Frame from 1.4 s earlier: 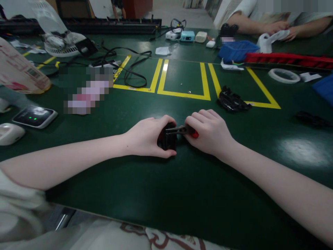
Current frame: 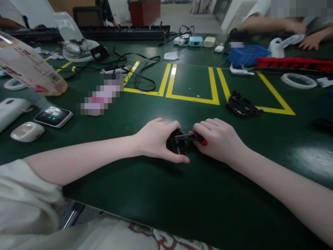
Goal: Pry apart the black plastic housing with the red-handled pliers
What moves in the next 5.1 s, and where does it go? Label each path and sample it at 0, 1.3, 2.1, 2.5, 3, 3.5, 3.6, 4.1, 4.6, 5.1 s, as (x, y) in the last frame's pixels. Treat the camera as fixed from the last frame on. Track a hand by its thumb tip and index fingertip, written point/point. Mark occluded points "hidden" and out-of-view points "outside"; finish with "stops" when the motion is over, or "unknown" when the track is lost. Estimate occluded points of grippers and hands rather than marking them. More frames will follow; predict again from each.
red-handled pliers: (195, 137) (195, 135) (204, 132) (209, 118) (211, 120) (212, 119) (210, 119) (206, 131) (206, 131) (210, 138)
left hand: (188, 162)/(178, 135) (184, 157)/(186, 130) (182, 154)/(184, 125) (183, 158)/(180, 126) (179, 147)/(182, 126) (180, 146)/(183, 129) (180, 146)/(184, 130) stops
right hand: (195, 135)/(195, 135) (196, 136)/(194, 135) (197, 131)/(196, 119) (196, 122)/(204, 103) (211, 128)/(215, 113) (220, 132)/(236, 105) (220, 134)/(239, 102) (216, 139)/(220, 119) (211, 157)/(217, 128) (222, 152)/(221, 135)

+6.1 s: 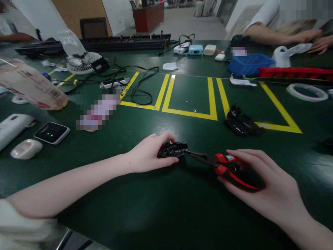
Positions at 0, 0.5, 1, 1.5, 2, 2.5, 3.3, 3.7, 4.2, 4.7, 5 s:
black plastic housing: (173, 150) (176, 161) (173, 164) (174, 167) (174, 166) (173, 166) (173, 175) stops
red-handled pliers: (219, 163) (227, 164) (218, 169) (212, 168) (208, 169) (207, 169) (209, 182) (210, 179) stops
left hand: (178, 160)/(176, 145) (177, 170)/(181, 153) (176, 175)/(183, 157) (178, 182)/(183, 161) (178, 179)/(183, 161) (179, 179)/(183, 161) (178, 191)/(183, 170) stops
right hand: (226, 175)/(226, 152) (228, 172)/(234, 156) (219, 177)/(222, 159) (212, 177)/(214, 158) (211, 177)/(211, 158) (210, 177)/(209, 161) (211, 188)/(209, 171) (212, 188)/(213, 171) (211, 190)/(215, 172) (213, 186)/(211, 170) (213, 186)/(212, 170)

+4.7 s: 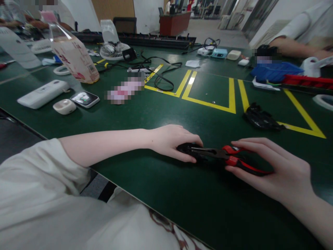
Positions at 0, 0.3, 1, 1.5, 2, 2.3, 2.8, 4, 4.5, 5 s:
black plastic housing: (190, 150) (190, 150) (190, 149) (190, 148) (190, 149) (191, 150) (190, 151) (188, 154) stops
red-handled pliers: (228, 156) (228, 155) (227, 156) (226, 155) (224, 157) (220, 158) (227, 156) (231, 152) (227, 151) (229, 152)
left hand: (195, 162)/(200, 148) (194, 162)/(200, 149) (195, 162)/(200, 149) (195, 159)/(201, 146) (195, 161)/(200, 147) (194, 166)/(199, 148) (194, 162)/(199, 149) (198, 148)/(190, 152) (197, 149)/(190, 151) (199, 151)/(194, 154)
right hand: (229, 163)/(231, 146) (229, 163)/(231, 146) (229, 164)/(230, 147) (226, 164)/(231, 148) (223, 164)/(229, 149) (221, 167)/(223, 150) (225, 166)/(228, 149) (225, 162)/(230, 144) (223, 161)/(223, 142) (223, 162)/(225, 146)

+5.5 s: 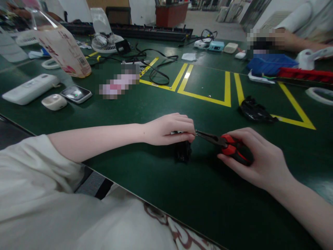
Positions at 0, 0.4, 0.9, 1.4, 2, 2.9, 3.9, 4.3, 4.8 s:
red-handled pliers: (226, 144) (225, 145) (228, 145) (225, 149) (221, 154) (218, 156) stops
left hand: (193, 138)/(190, 143) (194, 138)/(189, 144) (184, 155)/(205, 139) (178, 155)/(188, 143) (187, 154)/(187, 138) (186, 160)/(181, 141) (185, 161)/(179, 143) (185, 162)/(179, 144) (180, 165)/(180, 143)
right hand: (219, 155)/(222, 139) (218, 156)/(220, 140) (220, 155)/(222, 140) (217, 160)/(217, 143) (218, 166)/(217, 150) (216, 167)/(215, 151) stops

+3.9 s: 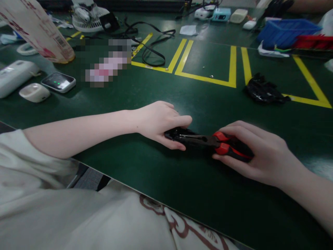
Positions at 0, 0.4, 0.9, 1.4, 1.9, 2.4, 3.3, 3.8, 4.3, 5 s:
black plastic housing: (180, 136) (180, 137) (180, 138) (180, 138) (180, 139) (180, 140) (180, 138) (180, 138) (184, 135) (193, 134)
red-handled pliers: (220, 142) (221, 143) (222, 143) (225, 144) (228, 143) (225, 145) (223, 145) (221, 143) (229, 131) (238, 127)
left hand: (183, 150)/(177, 131) (183, 151)/(177, 132) (178, 154)/(178, 131) (180, 154)/(179, 131) (180, 153)/(177, 131) (181, 155)/(177, 133) (181, 150)/(178, 132) (182, 150)/(177, 133) (184, 144)/(187, 128) (187, 132)/(193, 133)
right hand: (216, 156)/(215, 137) (216, 157)/(215, 138) (217, 155)/(217, 138) (219, 156)/(220, 139) (223, 158)/(222, 139) (220, 159)/(220, 139) (222, 156)/(214, 140) (221, 155)/(214, 131) (227, 141)/(227, 121) (236, 125)/(234, 117)

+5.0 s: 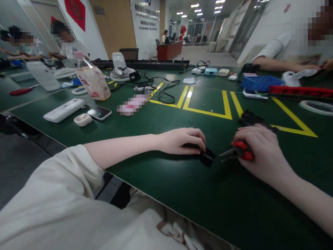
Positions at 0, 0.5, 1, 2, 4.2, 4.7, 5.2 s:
black plastic housing: (204, 154) (199, 138) (194, 137) (195, 139) (202, 133) stops
red-handled pliers: (238, 151) (223, 128) (217, 126) (220, 132) hidden hidden (221, 130)
left hand: (199, 152)/(204, 154) (199, 141)/(199, 139) (199, 141)/(195, 139) (196, 144)/(197, 140) (202, 139)/(208, 130) stops
right hand: (237, 149)/(233, 142) (219, 128)/(219, 125) (215, 128)/(213, 123) (216, 130)/(217, 128) unknown

